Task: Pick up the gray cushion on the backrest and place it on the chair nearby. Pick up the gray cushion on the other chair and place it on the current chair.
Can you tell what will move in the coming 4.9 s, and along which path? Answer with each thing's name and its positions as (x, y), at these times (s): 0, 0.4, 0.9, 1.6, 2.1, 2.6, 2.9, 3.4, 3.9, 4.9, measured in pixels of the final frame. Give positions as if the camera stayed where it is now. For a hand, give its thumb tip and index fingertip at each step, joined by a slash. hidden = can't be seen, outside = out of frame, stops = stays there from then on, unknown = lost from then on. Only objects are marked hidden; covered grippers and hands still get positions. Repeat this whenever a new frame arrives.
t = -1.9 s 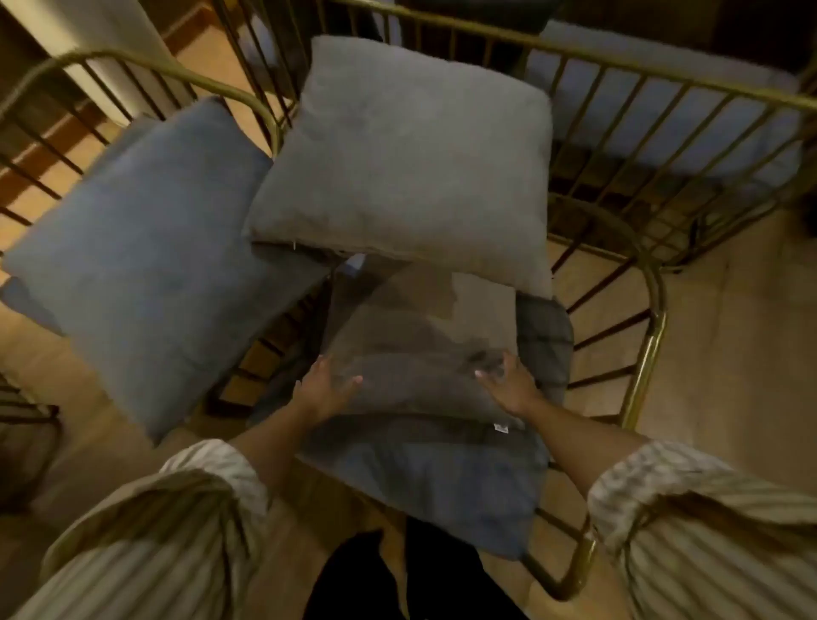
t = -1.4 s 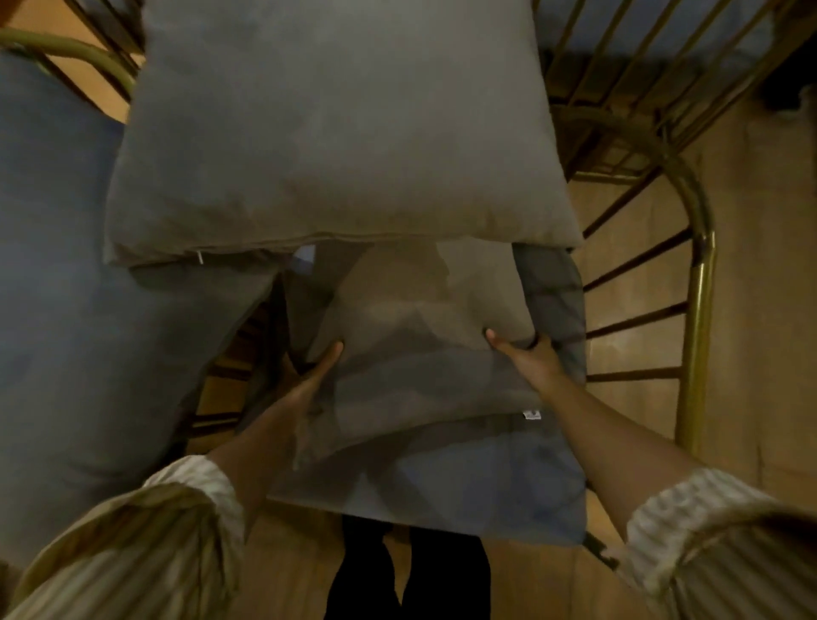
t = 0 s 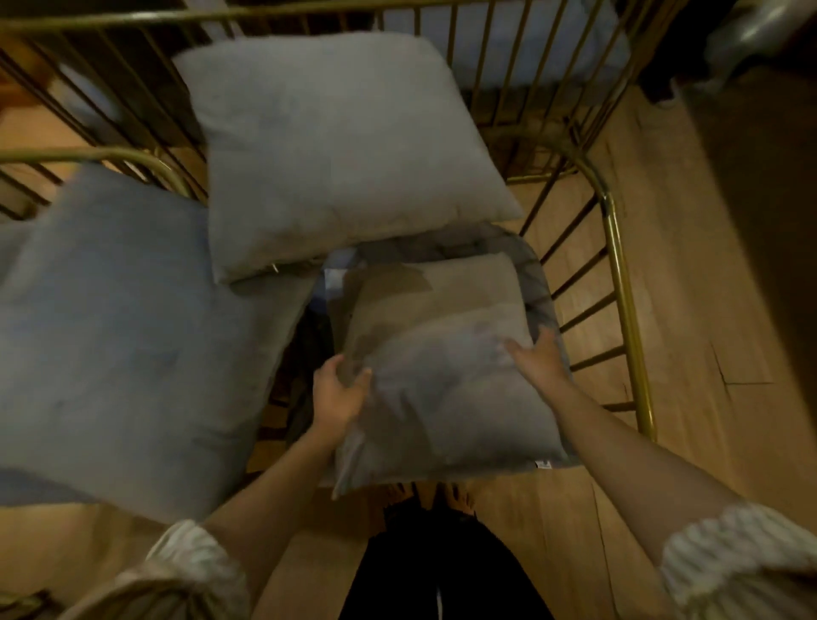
large gray cushion: (338, 147) (338, 147) (352, 153) (450, 22) (427, 125) (420, 167) (424, 162) (418, 149) stops
large gray cushion: (128, 345) (128, 345) (128, 345) (128, 345) (128, 345) (128, 345) (128, 345) (128, 345) (164, 350) (155, 353)
left hand: (368, 366)/(340, 355) (239, 169)/(218, 167) (247, 98)/(212, 141) outside/(298, 16) (333, 91)/(296, 115) (347, 148)/(305, 174) (347, 178)/(312, 183) (0, 191)/outside outside outside
right hand: (503, 335)/(532, 327) (491, 134)/(505, 137) (446, 81)/(457, 132) (581, 0)/(574, 28) (523, 108)/(533, 108) (501, 171)/(524, 161) (487, 167)/(506, 203) (253, 173)/(269, 172) (42, 216)/(74, 191) (70, 287)/(161, 249)

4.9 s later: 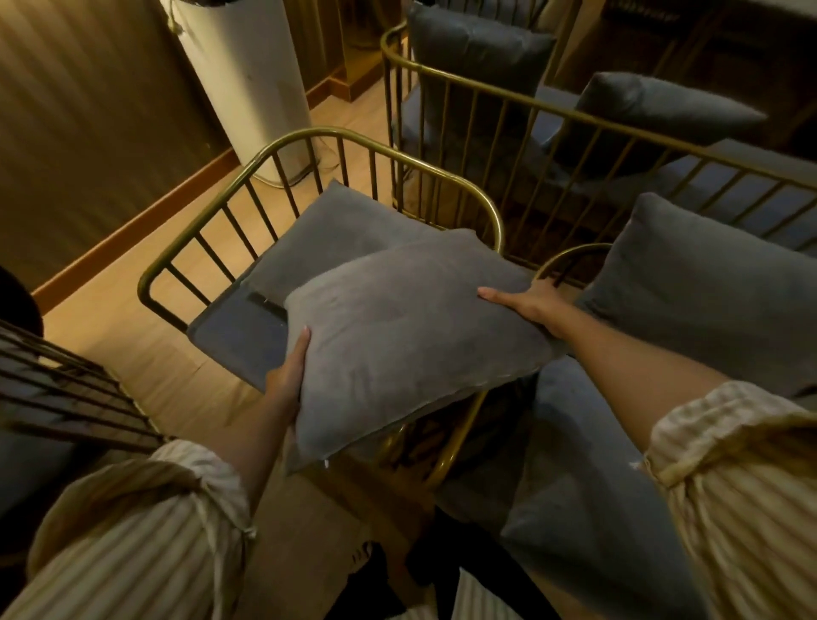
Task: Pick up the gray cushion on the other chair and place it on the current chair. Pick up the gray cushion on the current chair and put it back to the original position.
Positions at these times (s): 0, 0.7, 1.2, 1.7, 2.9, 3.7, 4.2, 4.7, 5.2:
large gray cushion: (408, 335) (581, 404) (639, 468) (634, 460) (615, 441) stops
small gray cushion: (329, 243) (329, 243) (329, 243) (329, 243) (346, 251) (356, 263) (332, 277) (307, 302) (308, 303)
left hand: (302, 324)/(300, 358) (504, 385)/(469, 367) (655, 547)/(623, 432) (603, 527)/(598, 435) (276, 257)/(268, 242) (308, 260)/(287, 237) (279, 268)/(266, 252) (247, 305)/(241, 283) (248, 303)/(236, 285)
right hand: (481, 289)/(518, 284) (747, 550)/(751, 535) (753, 595)/(796, 564) (678, 549)/(747, 525) (378, 291)/(416, 305) (385, 282)/(425, 307) (386, 313)/(401, 323) (354, 351)/(372, 369) (345, 376)/(357, 393)

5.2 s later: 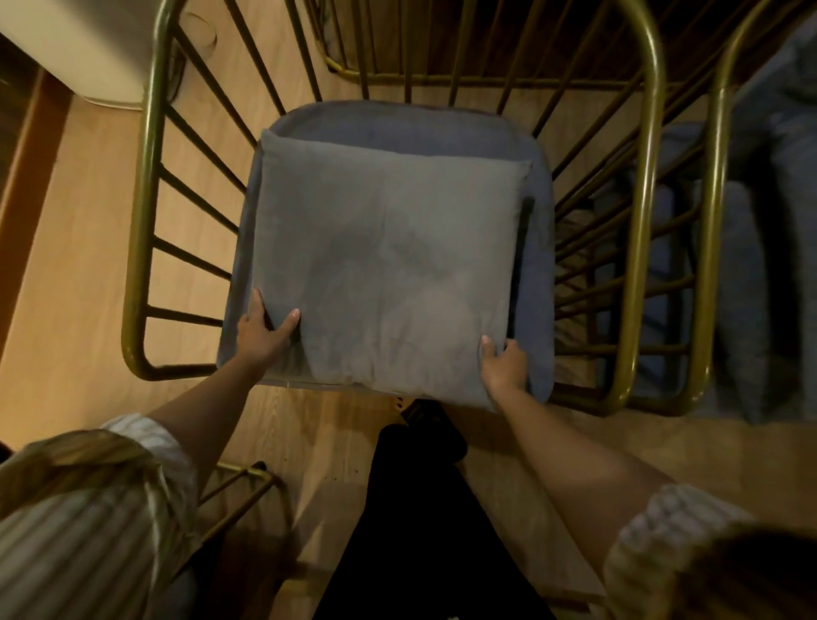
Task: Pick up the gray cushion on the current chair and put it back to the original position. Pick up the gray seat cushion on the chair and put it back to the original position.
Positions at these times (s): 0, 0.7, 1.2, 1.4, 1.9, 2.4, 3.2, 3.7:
large gray cushion: (792, 268) (792, 268) (792, 268) outside (802, 299) (798, 230) outside (426, 14)
small gray cushion: (386, 266) (502, 198) stops
left hand: (304, 306)/(257, 286) (548, 160)/(541, 152) (785, 217)/(779, 204) outside/(811, 245) outside outside outside outside
right hand: (486, 336)/(500, 345) (756, 187)/(775, 172) outside outside outside outside outside outside

